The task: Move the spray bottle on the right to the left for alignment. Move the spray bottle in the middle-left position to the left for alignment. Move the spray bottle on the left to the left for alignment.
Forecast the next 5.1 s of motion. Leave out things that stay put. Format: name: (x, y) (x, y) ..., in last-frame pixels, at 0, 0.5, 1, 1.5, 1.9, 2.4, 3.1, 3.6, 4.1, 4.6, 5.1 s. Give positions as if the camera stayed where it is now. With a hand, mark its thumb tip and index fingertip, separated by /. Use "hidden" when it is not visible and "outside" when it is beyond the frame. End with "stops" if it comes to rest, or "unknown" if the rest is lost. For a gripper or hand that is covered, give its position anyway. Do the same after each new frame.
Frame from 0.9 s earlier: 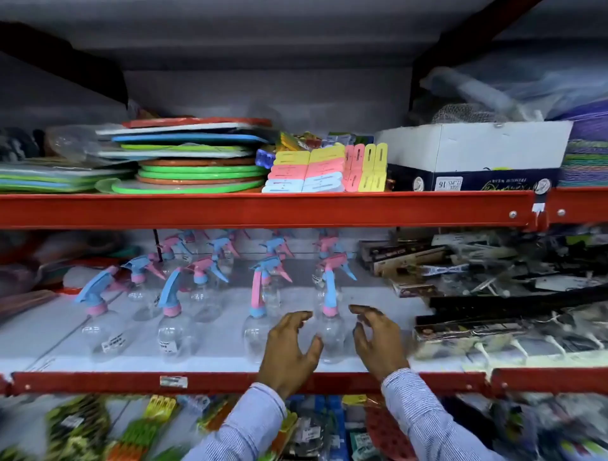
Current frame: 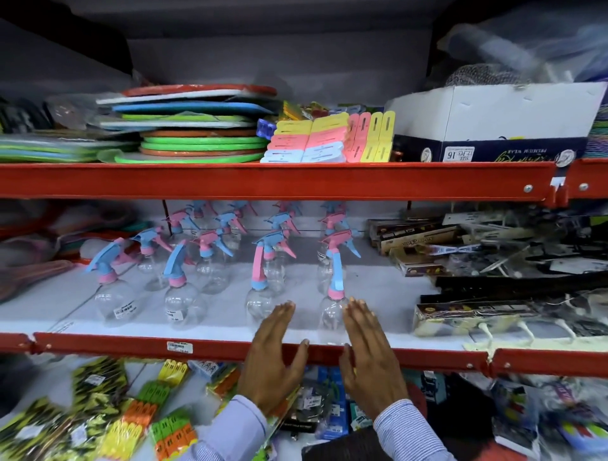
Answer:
clear spray bottle with blue head: (112, 289) (112, 289) (112, 289) (112, 289) (112, 289) (112, 289) (112, 289) (112, 289) (109, 294) (103, 298) (103, 299)
left hand: (307, 341)/(294, 302) (256, 325)/(236, 296) (250, 321)/(246, 296) (206, 355)/(188, 311) (152, 337)/(137, 303) (162, 312)/(165, 286) (149, 325)/(150, 294) (77, 318)/(71, 294) (72, 319)/(91, 294) (54, 321)/(73, 302) (63, 325)/(77, 300)
right hand: (347, 348)/(347, 306) (280, 325)/(288, 294) (275, 328)/(275, 302) (246, 354)/(250, 309) (187, 338)/(195, 298) (187, 315)/(195, 290) (180, 327)/(199, 294) (105, 329)/(118, 293) (113, 316)/(127, 292) (97, 328)/(125, 301) (94, 331)/(112, 310)

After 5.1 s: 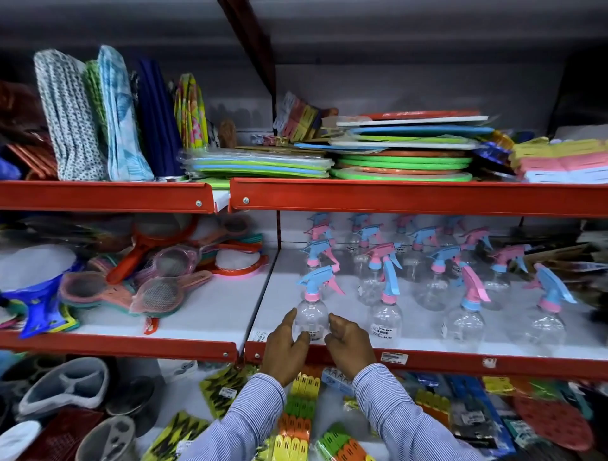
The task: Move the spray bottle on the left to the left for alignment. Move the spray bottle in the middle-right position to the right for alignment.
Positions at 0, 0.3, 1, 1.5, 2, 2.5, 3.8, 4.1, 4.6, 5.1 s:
clear spray bottle with pink head: (466, 317) (466, 317) (466, 317) (466, 317) (466, 317) (462, 317) (459, 317) (454, 315) stops
left hand: (306, 332)/(301, 308) (308, 335)/(308, 313) (386, 333)/(373, 308) (385, 335)/(374, 310) (388, 331)/(380, 307) (476, 339)/(468, 321) (480, 347)/(466, 322) (529, 343)/(529, 332) (570, 344)/(541, 319) (574, 342)/(549, 316)
right hand: (325, 338)/(323, 319) (374, 345)/(360, 334) (405, 332)/(398, 313) (403, 338)/(398, 318) (436, 348)/(426, 328) (491, 340)/(482, 311) (500, 350)/(489, 321) (583, 357)/(582, 345) (578, 350)/(567, 327) (574, 353)/(563, 329)

